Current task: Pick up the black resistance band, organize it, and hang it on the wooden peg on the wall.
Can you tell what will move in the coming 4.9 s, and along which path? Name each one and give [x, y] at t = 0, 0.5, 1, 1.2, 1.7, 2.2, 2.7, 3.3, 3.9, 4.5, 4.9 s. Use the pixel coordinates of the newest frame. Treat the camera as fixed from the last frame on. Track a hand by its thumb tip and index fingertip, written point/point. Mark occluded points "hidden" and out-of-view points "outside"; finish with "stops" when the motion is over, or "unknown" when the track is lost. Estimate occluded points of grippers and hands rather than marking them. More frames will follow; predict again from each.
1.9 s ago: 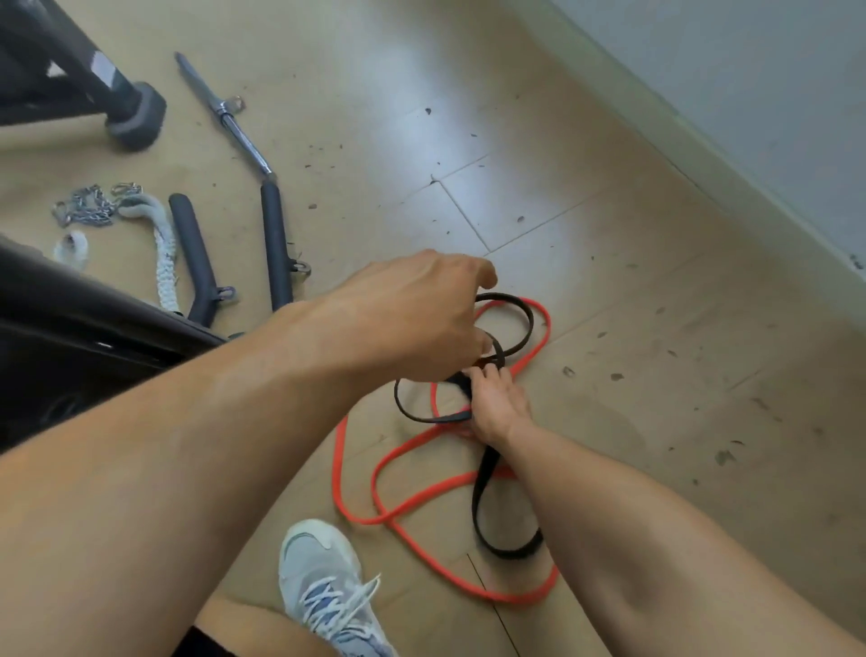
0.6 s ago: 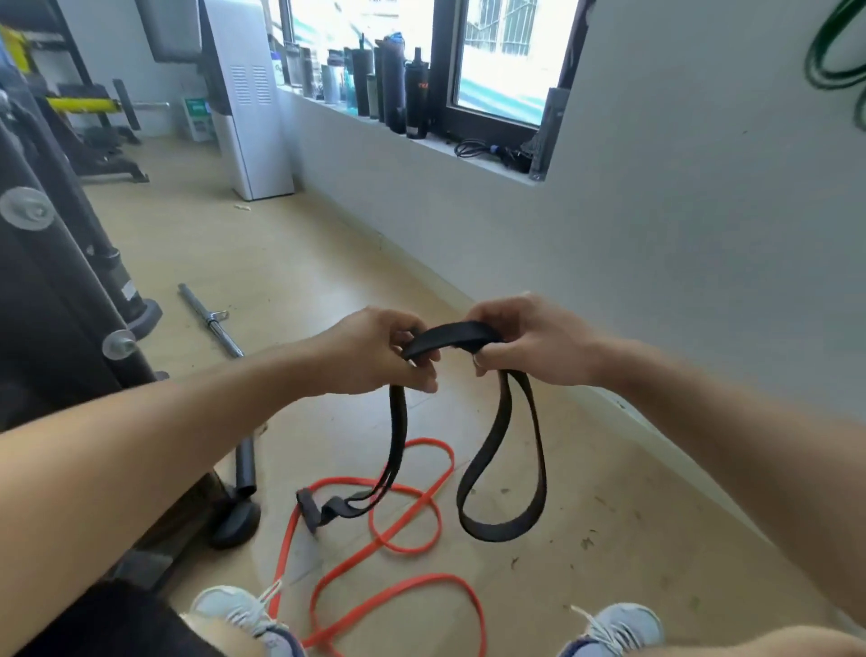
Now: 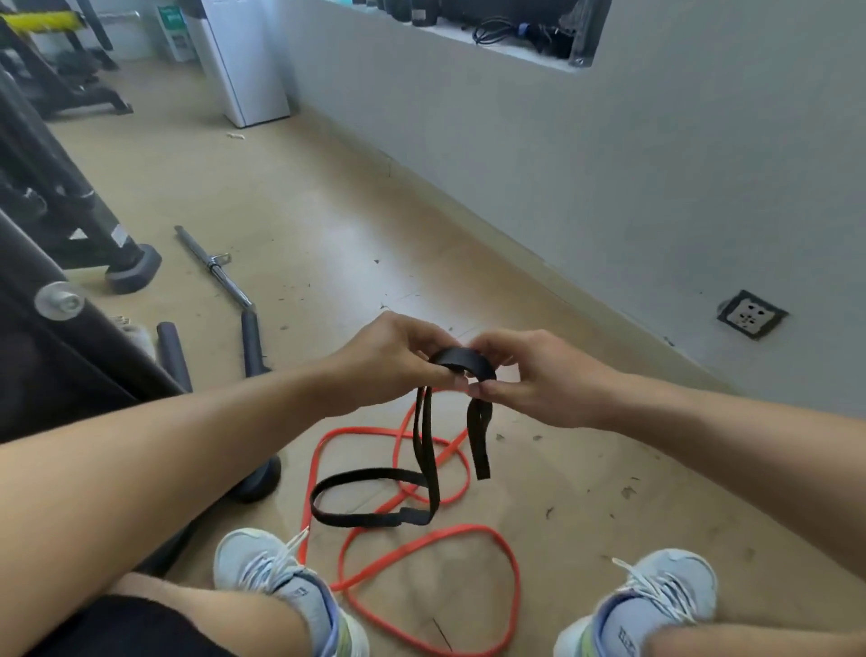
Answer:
black resistance band: [426, 433] [445, 400] [440, 403] [438, 398] [474, 372] [470, 392] [500, 361] [475, 424] [479, 413] [472, 407] [458, 422]
left hand: [463, 384]/[466, 365] [441, 387]/[443, 377] [471, 338]/[478, 317] [463, 337]/[464, 312] [444, 325]/[454, 296] [463, 324]/[460, 292] [470, 368]/[471, 367] [457, 328]/[450, 347] [483, 376]/[483, 378] [478, 347]/[487, 354] [480, 370]/[491, 365]
right hand: [468, 385]/[458, 366] [502, 320]/[487, 311] [482, 365]/[483, 352] [493, 328]/[482, 312] [508, 341]/[503, 320] [505, 327]/[501, 317] [562, 261]/[554, 258] [466, 413]/[457, 409] [481, 338]/[476, 349] [488, 322]/[493, 338] [482, 345]/[509, 366]

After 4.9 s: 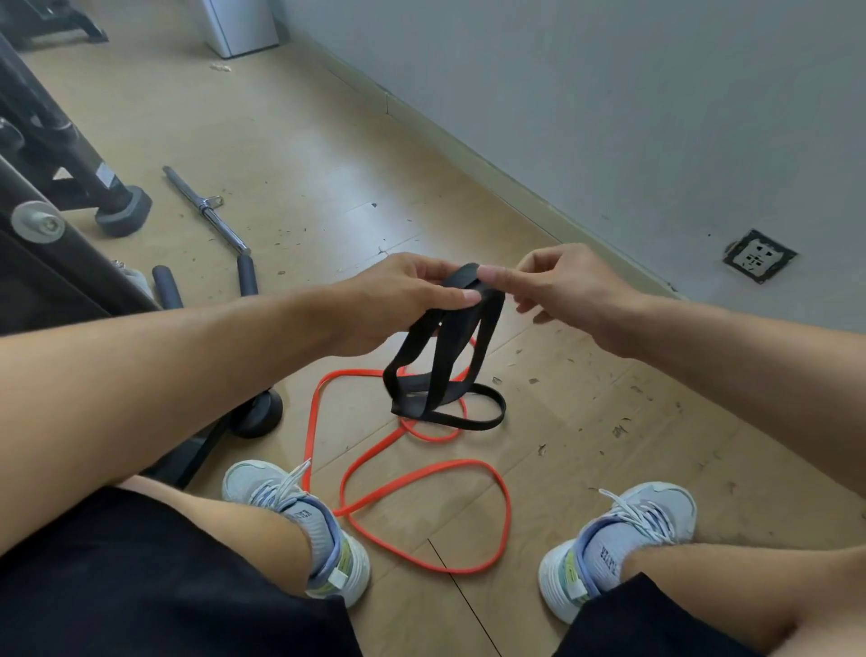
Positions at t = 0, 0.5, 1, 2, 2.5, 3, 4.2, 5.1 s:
black resistance band: [451, 350] [443, 378] [479, 366] [502, 379] [465, 378] [461, 387] [474, 410] [453, 345]
left hand: [474, 297]/[486, 294] [476, 307]/[480, 316] [422, 326]/[424, 322] [461, 348]/[461, 284] [456, 339]/[457, 335] [455, 362]/[469, 345] [453, 382]/[445, 361] [473, 257]/[440, 246]
right hand: [476, 271]/[504, 295] [479, 309]/[468, 291] [539, 328]/[532, 323] [509, 302]/[493, 279] [500, 316]/[483, 292] [492, 333]/[496, 326] [495, 398]/[504, 380] [475, 354]/[478, 342]

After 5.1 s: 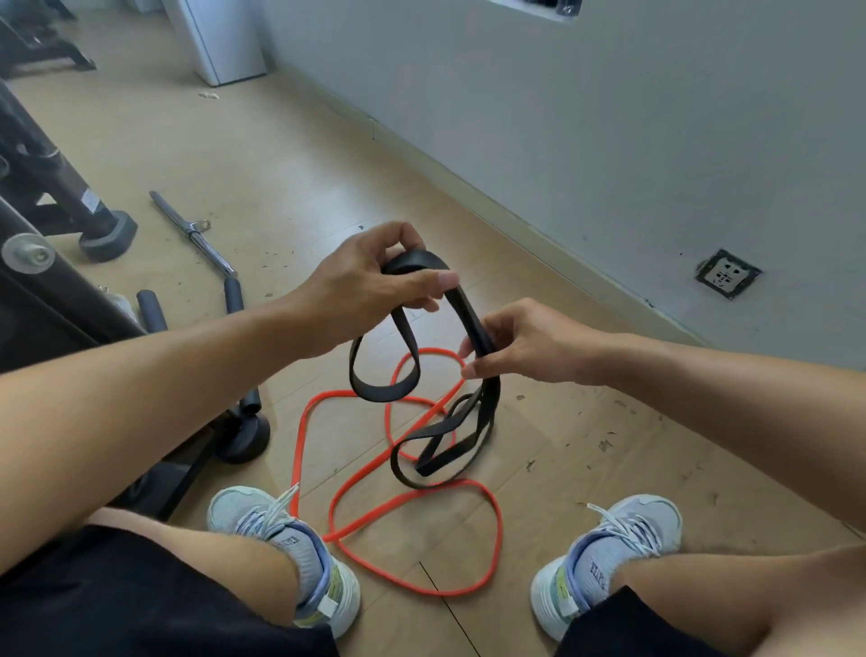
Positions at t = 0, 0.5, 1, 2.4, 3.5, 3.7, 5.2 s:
black resistance band: [440, 366] [447, 356] [467, 371] [447, 372] [434, 334] [448, 318] [461, 381]
left hand: [456, 283]/[425, 272] [400, 352]/[380, 337] [467, 316]/[458, 295] [471, 303]/[456, 296] [469, 215]/[435, 216] [470, 218]/[448, 221] [484, 314]/[462, 307]
right hand: [461, 374]/[464, 362] [476, 303]/[481, 281] [449, 306]/[467, 262] [466, 367]/[460, 344] [478, 339]/[465, 321] [474, 324]/[462, 305] [463, 374]/[458, 362]

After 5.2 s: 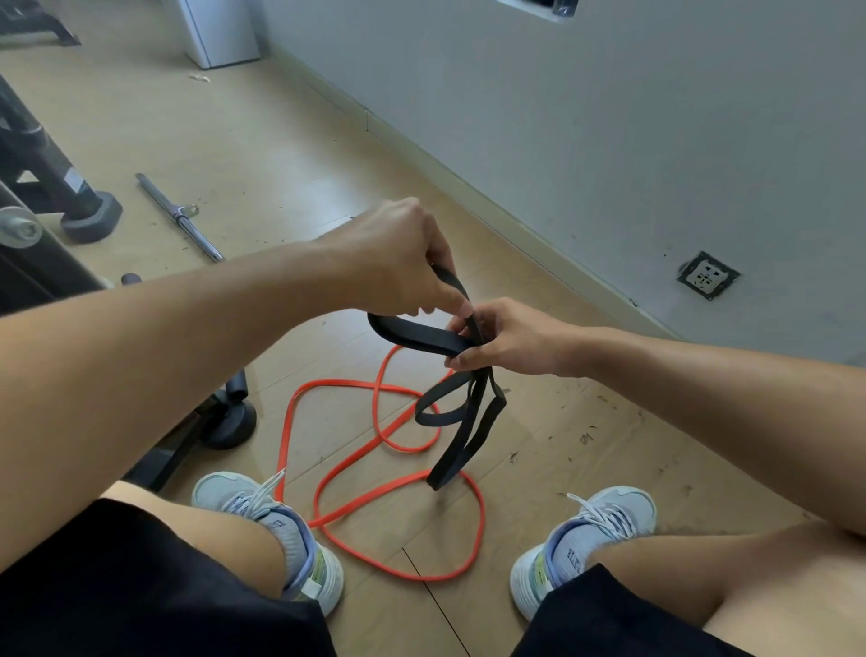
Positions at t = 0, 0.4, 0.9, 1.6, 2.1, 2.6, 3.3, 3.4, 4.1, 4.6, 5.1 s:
black resistance band: [449, 368] [439, 338] [420, 336] [449, 331] [449, 324] [448, 307] [472, 364] [501, 383] [443, 373] [452, 357] [465, 356]
left hand: [473, 303]/[452, 296] [495, 248]/[475, 244] [483, 238]/[466, 232] [518, 225]/[499, 220] [524, 222]/[502, 218] [441, 146]/[434, 159] [333, 295]/[315, 284] [369, 303]/[357, 279] [451, 353]/[448, 327] [445, 316]/[440, 308] [448, 314]/[449, 309]
right hand: [451, 362]/[446, 350] [456, 357]/[444, 344] [460, 349]/[456, 334] [431, 370]/[420, 338] [408, 363]/[402, 330] [431, 348]/[442, 344] [485, 344]/[485, 341] [491, 360]/[494, 357] [450, 350]/[446, 332] [460, 335]/[461, 324] [469, 338]/[468, 321]

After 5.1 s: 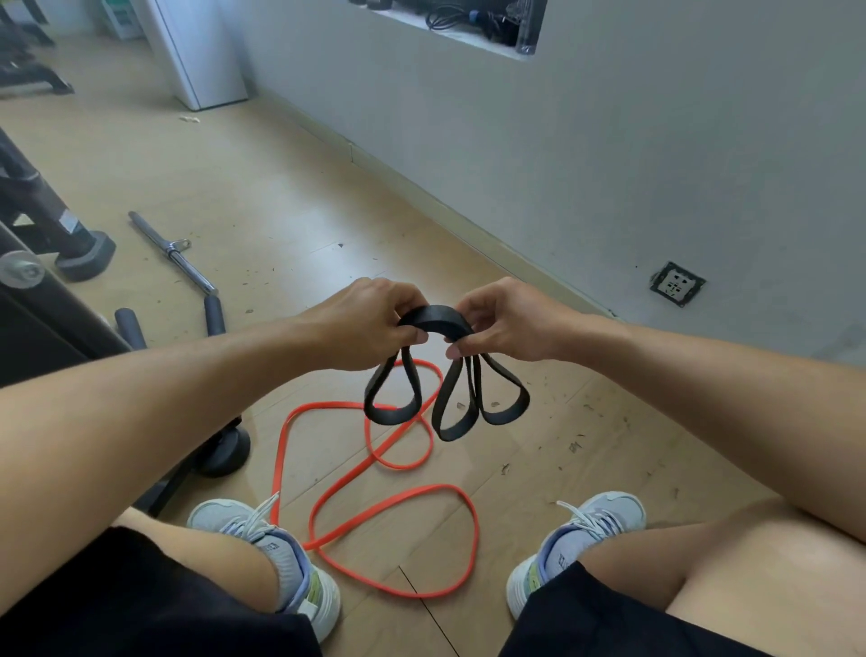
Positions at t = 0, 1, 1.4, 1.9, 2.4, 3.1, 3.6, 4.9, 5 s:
black resistance band: [444, 368] [452, 356] [510, 218] hidden hidden hidden hidden hidden hidden
left hand: [426, 330]/[426, 325] [452, 340]/[438, 340] [494, 216]/[489, 219] unknown
right hand: [447, 351]/[445, 336] [471, 339]/[465, 333] [530, 228]/[517, 214] unknown

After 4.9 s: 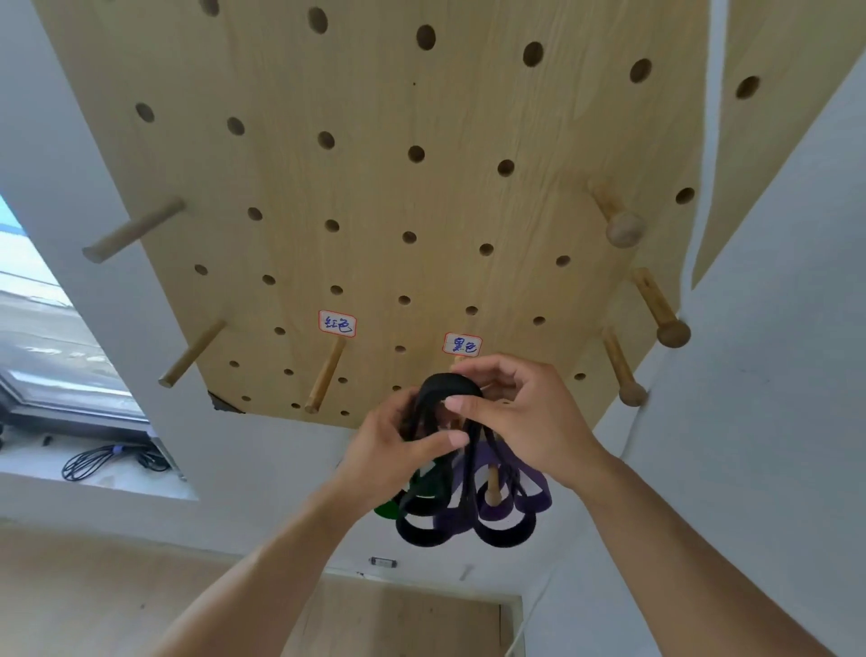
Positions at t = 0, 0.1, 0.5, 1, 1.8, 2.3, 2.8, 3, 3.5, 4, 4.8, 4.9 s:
black resistance band: [457, 461] [443, 462] [441, 445] [436, 439] [426, 423] [447, 378] [446, 384] [447, 379] [451, 373] [454, 381] [449, 379] [451, 365]
left hand: [463, 434]/[452, 400] [482, 446]/[458, 399] [441, 417]/[435, 408] [468, 437]/[455, 410] [456, 435]/[436, 426] [449, 396]/[446, 366] [440, 409]/[440, 375] [441, 399]/[435, 366] [446, 399]/[437, 358] [447, 392]/[447, 369] [447, 391]/[444, 376] [448, 374]/[448, 362]
right hand: [449, 404]/[450, 374] [440, 395]/[439, 366] [431, 393]/[421, 362] [416, 385]/[411, 350] [446, 372]/[442, 333] [513, 377]/[512, 349] [510, 393]/[508, 371] [513, 393]/[508, 368] [516, 380]/[513, 357] [505, 414]/[513, 377] [483, 377]/[469, 354] [483, 368]/[477, 343]

